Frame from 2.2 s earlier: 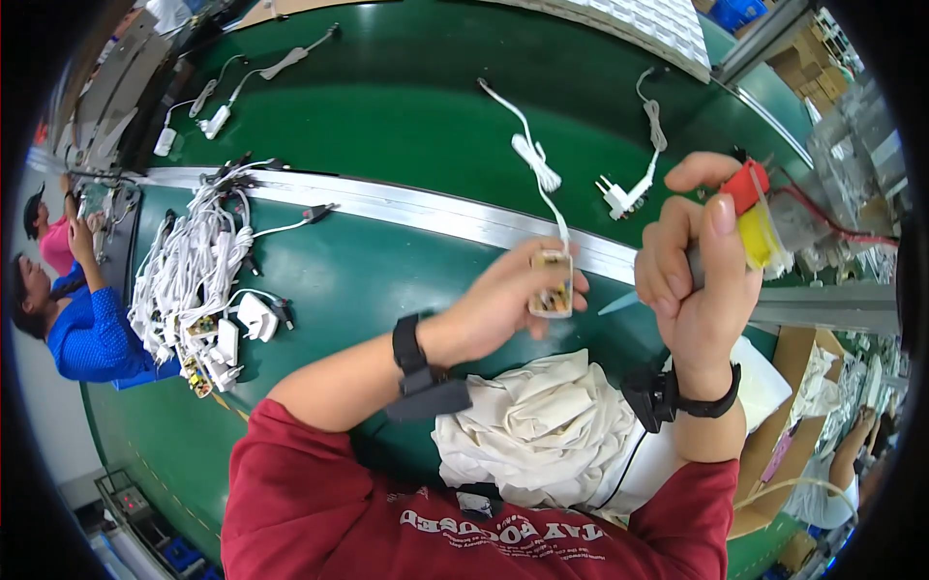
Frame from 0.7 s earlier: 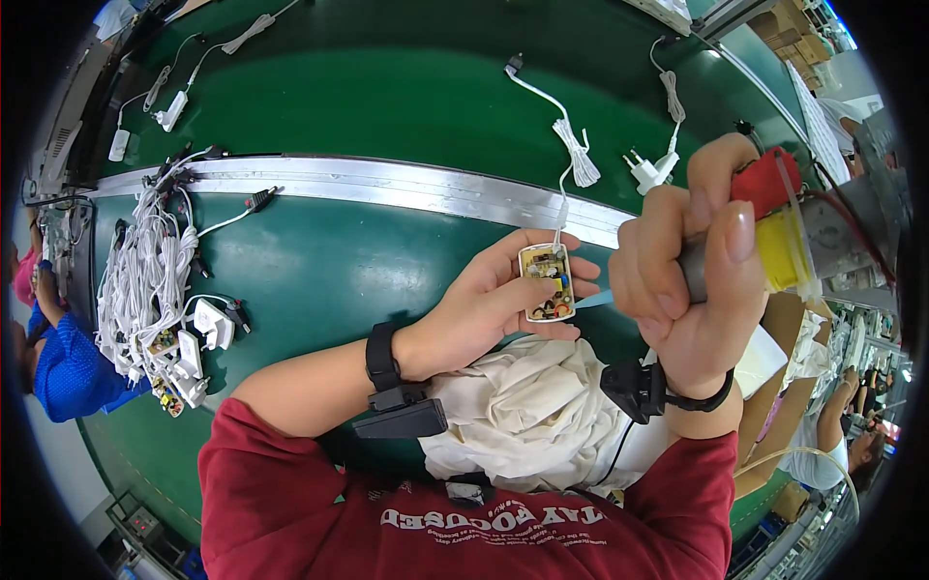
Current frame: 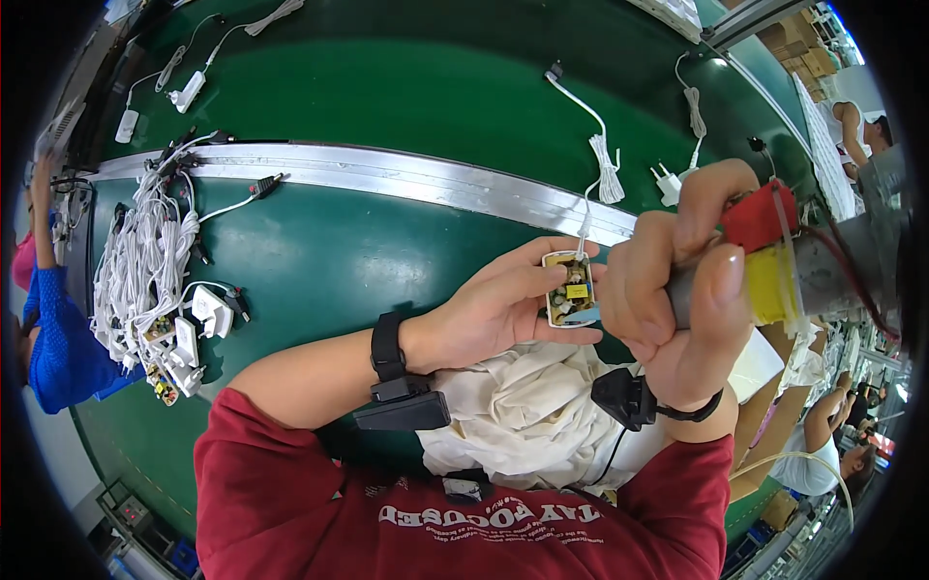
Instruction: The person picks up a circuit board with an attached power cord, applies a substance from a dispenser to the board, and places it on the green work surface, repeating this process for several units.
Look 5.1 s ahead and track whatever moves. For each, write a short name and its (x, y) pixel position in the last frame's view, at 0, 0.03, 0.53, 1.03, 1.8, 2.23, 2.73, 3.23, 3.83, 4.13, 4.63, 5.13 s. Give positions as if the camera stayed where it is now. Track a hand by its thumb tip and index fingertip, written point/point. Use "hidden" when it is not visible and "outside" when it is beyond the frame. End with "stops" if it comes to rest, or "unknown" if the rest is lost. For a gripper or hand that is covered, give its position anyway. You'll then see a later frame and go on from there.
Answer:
glue dispenser with blue nozzle: (762, 283) (762, 282) (770, 268) (799, 298) (783, 274) (776, 270) (782, 269) (769, 274) (786, 272) (789, 260) (780, 270) (769, 301)
white corded adapter with circuit board: (569, 289) (569, 288) (571, 286) (611, 245) (666, 183) stops
white corded adapter with circuit board: hidden hidden hidden hidden (114, 335) (119, 334) (104, 338) hidden (563, 298) (570, 326) (561, 315) (551, 302)
left hand: (560, 267)/(595, 250) (560, 267)/(595, 250) (562, 263)/(596, 248) (603, 148)/(597, 104) (133, 338)/(124, 334) (118, 331)/(113, 331) (86, 320)/(96, 312) unknown
right hand: (740, 254)/(686, 225) (743, 247)/(687, 224) (750, 244)/(679, 187) (797, 242)/(713, 179) (765, 213)/(704, 184) (757, 209)/(700, 186) (764, 210)/(707, 189) (753, 219)/(697, 201) (766, 217)/(716, 197) (763, 198)/(722, 189) (760, 206)/(716, 208) (753, 237)/(697, 225)

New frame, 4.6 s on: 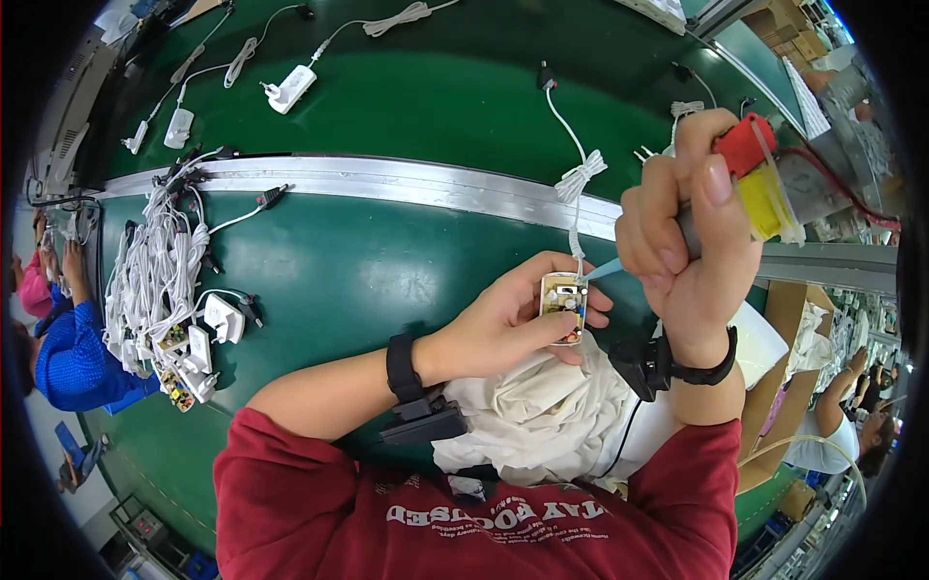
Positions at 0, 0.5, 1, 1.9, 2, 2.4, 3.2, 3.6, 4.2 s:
glue dispenser with blue nozzle: (755, 206) (748, 231) (755, 229) (751, 236) (759, 238) (757, 224) (773, 185) (760, 187) (754, 186)
white corded adapter with circuit board: (557, 298) (545, 284) (544, 281) (559, 291) (571, 269) (591, 236) (634, 157) stops
white corded adapter with circuit board: (289, 88) (289, 88) (289, 88) (289, 88) (289, 88) (289, 88) (531, 262) (555, 308) (550, 305)
right hand: (719, 144)/(685, 164) (716, 169)/(667, 177) (718, 165)/(668, 174) (725, 180)/(646, 150) (733, 180)/(649, 144) (724, 167)/(651, 140) (729, 123)/(668, 110) (714, 127)/(675, 146) (720, 125)/(660, 127)

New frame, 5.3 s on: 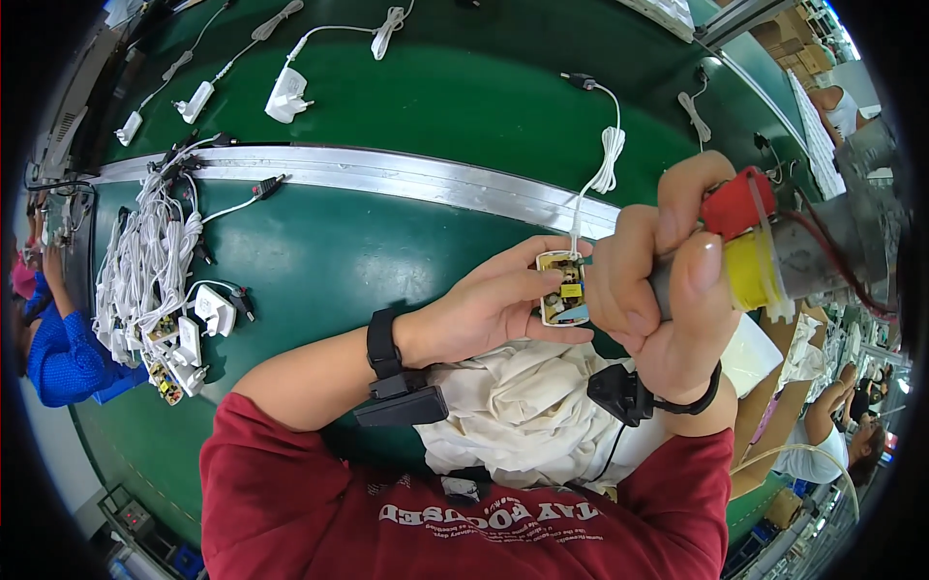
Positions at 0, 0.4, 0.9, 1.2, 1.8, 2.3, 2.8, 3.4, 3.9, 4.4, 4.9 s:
glue dispenser with blue nozzle: (745, 271) (752, 258) (726, 248) (745, 253) (771, 251) (816, 219) (793, 230) (791, 237) (768, 253) (744, 286) (750, 277)
white corded adapter with circuit board: (562, 289) (563, 282) (652, 132) (656, 140) (664, 160) (664, 160) (664, 160) (664, 160) (664, 160) hidden hidden
white corded adapter with circuit board: (287, 96) (287, 96) (287, 96) (287, 96) (428, 95) (551, 292) (572, 333) (558, 306) (547, 287) (556, 300) (557, 298)
left hand: (557, 274)/(591, 250) (555, 272)/(590, 249) (640, 161)/(644, 129) (588, 165)/(592, 130) (455, 110)/(432, 87) (549, 253)/(557, 232) (578, 332)/(602, 283) (569, 308)/(590, 264) (553, 279)/(577, 242) (554, 286)/(589, 255) (552, 284)/(588, 255)
right hand: (716, 242)/(664, 218) (727, 225)/(665, 193) (703, 213)/(639, 181) (719, 204)/(658, 173) (735, 194)/(674, 172) (778, 151)/(720, 134) (745, 173)/(715, 171) (773, 169)/(696, 156) (744, 190)/(675, 184) (714, 253)/(654, 215) (716, 251)/(649, 189)

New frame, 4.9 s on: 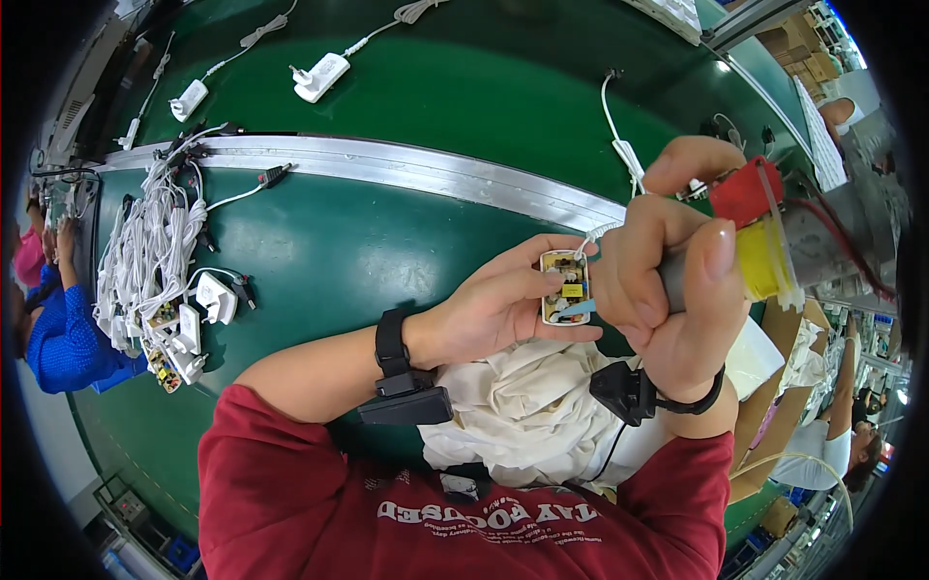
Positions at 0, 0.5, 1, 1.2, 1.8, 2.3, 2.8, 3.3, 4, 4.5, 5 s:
glue dispenser with blue nozzle: (753, 261) (774, 268) (766, 256) (766, 250) (804, 196) (786, 198) (789, 222) (776, 226) (750, 235) (760, 224) (779, 252)
white corded adapter with circuit board: (565, 287) (732, 106) (671, 139) (671, 139) (671, 139) (671, 139) (671, 139) (671, 139) hidden hidden hidden
white corded adapter with circuit board: (319, 77) (319, 77) (319, 77) (378, 47) (592, 312) (580, 299) (566, 270) (565, 264) (574, 267) (574, 264) (615, 206)
left hand: (558, 275)/(594, 248) (705, 141)/(717, 103) (588, 125)/(576, 75) (400, 73)/(386, 35) (587, 295)/(605, 262) (583, 310)/(606, 263) (569, 275)/(589, 242) (562, 264)/(586, 236) (563, 251)/(595, 237) (564, 248)/(592, 233) (716, 145)/(715, 114)
right hand: (722, 233)/(656, 179) (748, 219)/(661, 171) (728, 203)/(664, 168) (719, 198)/(661, 170) (771, 130)/(717, 114) (751, 135)/(713, 152) (769, 153)/(701, 147) (750, 157)/(703, 183) (721, 185)/(670, 184) (743, 177)/(660, 134) (749, 188)/(674, 145)

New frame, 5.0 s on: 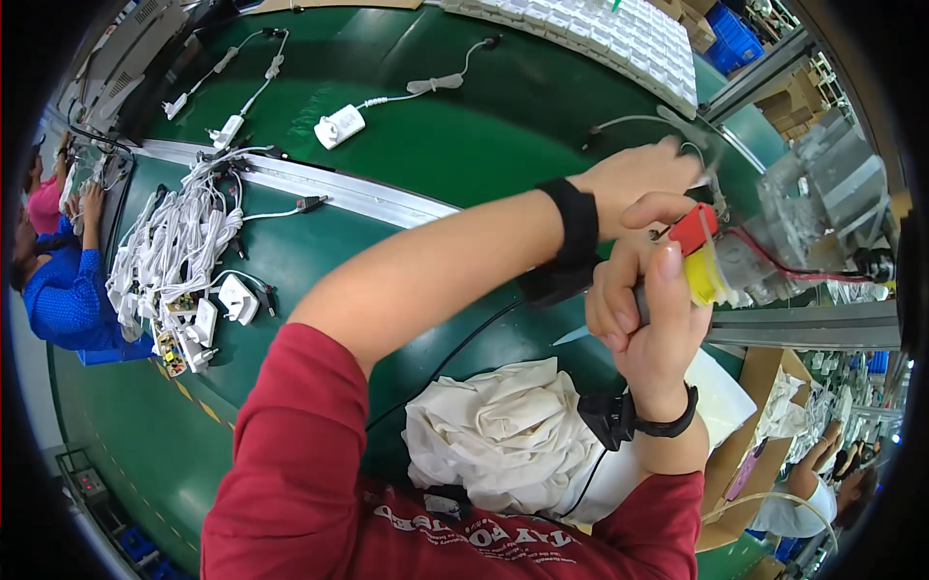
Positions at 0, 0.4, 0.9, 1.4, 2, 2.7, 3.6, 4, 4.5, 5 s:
glue dispenser with blue nozzle: (703, 275) (708, 272) (714, 260) (720, 238) (715, 241) (702, 261) (698, 265) (706, 276) (710, 263) (701, 258)
white corded adapter with circuit board: (590, 250) (612, 218) (612, 218) (612, 218) (612, 218) hidden hidden hidden hidden hidden
white corded adapter with circuit board: (338, 126) (338, 126) (481, 221) (561, 328) (557, 325) (548, 302) (557, 307) (657, 175) (601, 207) (601, 207)
white corded adapter with circuit board: (226, 132) (226, 132) (226, 132) (226, 132) (226, 132) (226, 132) (226, 132) (226, 132) (226, 132) (338, 106)
left hand: (681, 212)/(683, 186) (543, 179)/(538, 146) (489, 175)/(502, 196) (565, 342)/(583, 313) (562, 342)/(583, 307) (549, 309)/(571, 282) (554, 298)/(582, 291) (665, 217)/(678, 170) (483, 140)/(475, 105) (355, 89)/(344, 92)
right hand: (675, 234)/(632, 211) (678, 232)/(637, 213) (684, 221)/(646, 209) (695, 194)/(655, 188) (694, 192)/(656, 202) (678, 213)/(647, 226) (676, 227)/(631, 204) (685, 236)/(637, 205) (681, 223)/(645, 198) (666, 219)/(631, 200)

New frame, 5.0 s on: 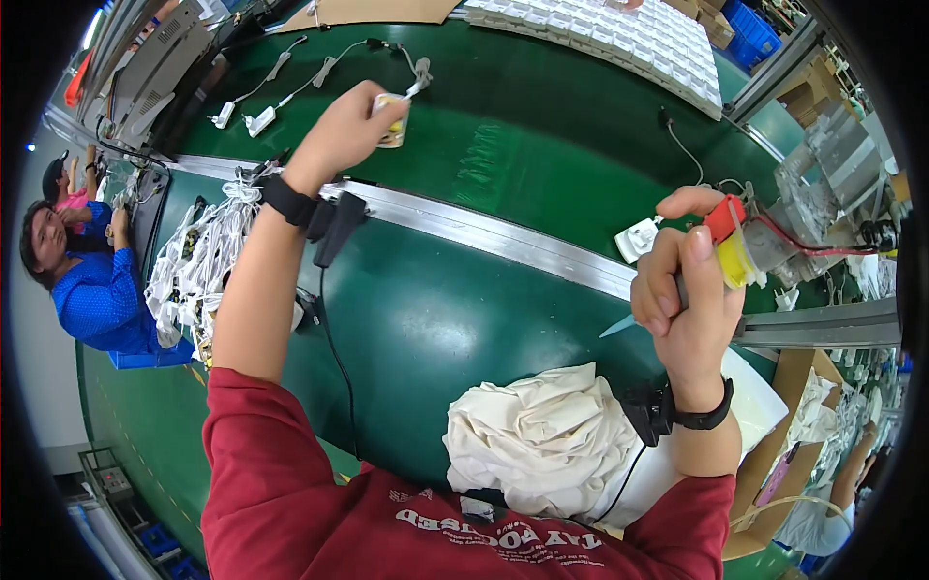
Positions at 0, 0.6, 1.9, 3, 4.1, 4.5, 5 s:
glue dispenser with blue nozzle: (732, 260) (743, 236) (720, 262) (711, 267) (714, 267) (715, 267) (742, 235)
white corded adapter with circuit board: (389, 122) (586, 339) (577, 314) (586, 319) (637, 207) stops
white corded adapter with circuit board: (260, 122) (260, 122) (260, 122) (260, 122) (260, 122) (426, 122) (589, 326)
left hand: (400, 106)/(388, 108) (599, 342)/(613, 320) (582, 314)/(602, 293) (581, 310)/(607, 298) (453, 128)/(447, 105) (432, 119)/(428, 114) (592, 329)/(604, 307)
right hand: (700, 225)/(668, 209) (713, 194)/(684, 189) (692, 226)/(664, 231) (685, 235)/(649, 214) unknown

